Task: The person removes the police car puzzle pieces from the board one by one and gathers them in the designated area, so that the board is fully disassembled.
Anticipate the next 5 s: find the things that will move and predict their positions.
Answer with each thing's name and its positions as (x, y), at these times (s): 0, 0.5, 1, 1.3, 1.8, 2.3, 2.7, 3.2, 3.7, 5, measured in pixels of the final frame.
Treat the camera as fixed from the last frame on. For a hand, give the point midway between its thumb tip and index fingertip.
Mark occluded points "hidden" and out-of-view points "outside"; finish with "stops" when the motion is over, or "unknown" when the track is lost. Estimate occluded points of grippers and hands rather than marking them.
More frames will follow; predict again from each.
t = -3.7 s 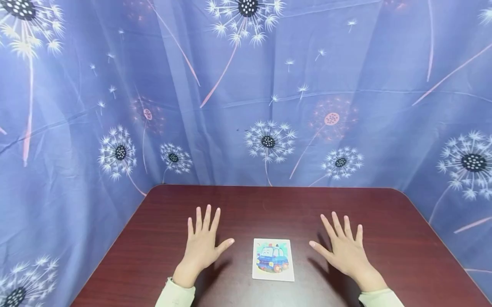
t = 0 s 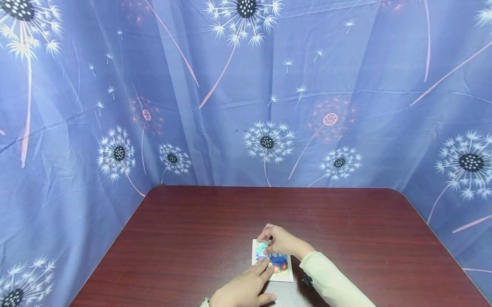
turquoise corner puzzle piece: (261, 247) (261, 247) (261, 247) (260, 247) (261, 245) (270, 241) (281, 237) (294, 235) (301, 234) (301, 233)
right hand: (263, 248) (264, 248) (263, 247) (262, 243) (265, 241) (273, 236) (284, 233) (297, 231) (304, 230) (304, 229)

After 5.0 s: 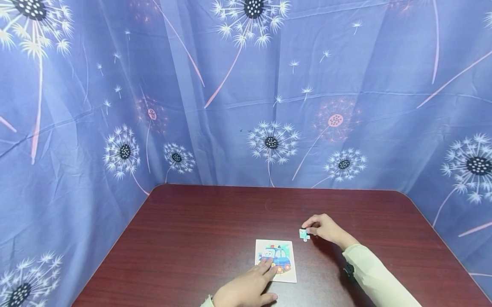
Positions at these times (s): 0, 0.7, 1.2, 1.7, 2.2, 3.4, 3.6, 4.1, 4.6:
right hand: (308, 230) (295, 225) (278, 232) (271, 243) (272, 250) (275, 246) (275, 244) (275, 244) (278, 235)

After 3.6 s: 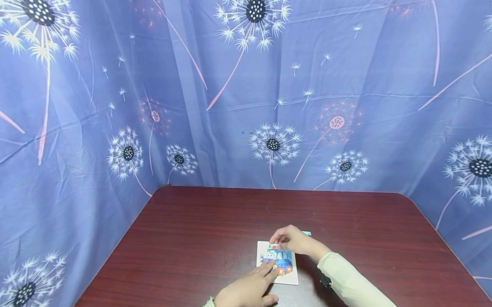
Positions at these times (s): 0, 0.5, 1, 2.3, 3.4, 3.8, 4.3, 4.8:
puzzle piece with red siren: (274, 247) (275, 247) (277, 241) (314, 228) (322, 236) stops
right hand: (277, 245) (277, 245) (279, 236) (317, 226) (326, 235) (327, 235) (326, 233) (314, 227)

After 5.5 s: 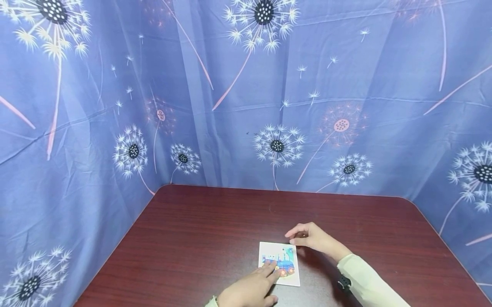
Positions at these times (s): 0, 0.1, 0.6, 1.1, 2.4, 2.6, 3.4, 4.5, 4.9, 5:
light blue corner puzzle piece: (288, 252) (288, 252) (288, 251) (289, 251) (289, 249) (292, 246) (314, 234) (343, 240) stops
right hand: (291, 239) (289, 242) (286, 252) (287, 257) (290, 247) (294, 243) (315, 230) (344, 237) stops

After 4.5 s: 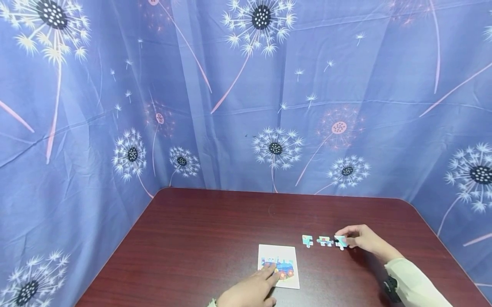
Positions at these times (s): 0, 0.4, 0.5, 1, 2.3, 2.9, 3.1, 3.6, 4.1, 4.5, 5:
right hand: (343, 238) (345, 240) (345, 240) (346, 241) (326, 231) (299, 234) (290, 237) (273, 250) (271, 259) (269, 261) (270, 263)

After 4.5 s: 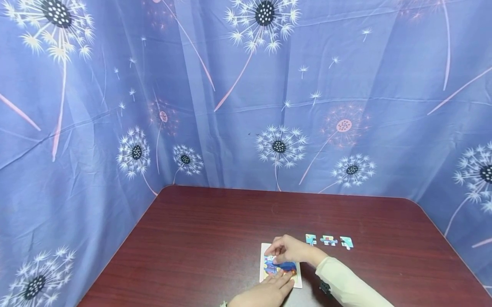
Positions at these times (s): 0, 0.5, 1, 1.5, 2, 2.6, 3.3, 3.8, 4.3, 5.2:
blue and white edge puzzle piece: (270, 261) (270, 261) (270, 261) (271, 260) (270, 260) (275, 252) (293, 242) (307, 245) (314, 254) (314, 254)
right hand: (272, 259) (273, 262) (273, 262) (273, 261) (274, 258) (277, 249) (295, 238) (309, 240) (316, 248) (316, 250)

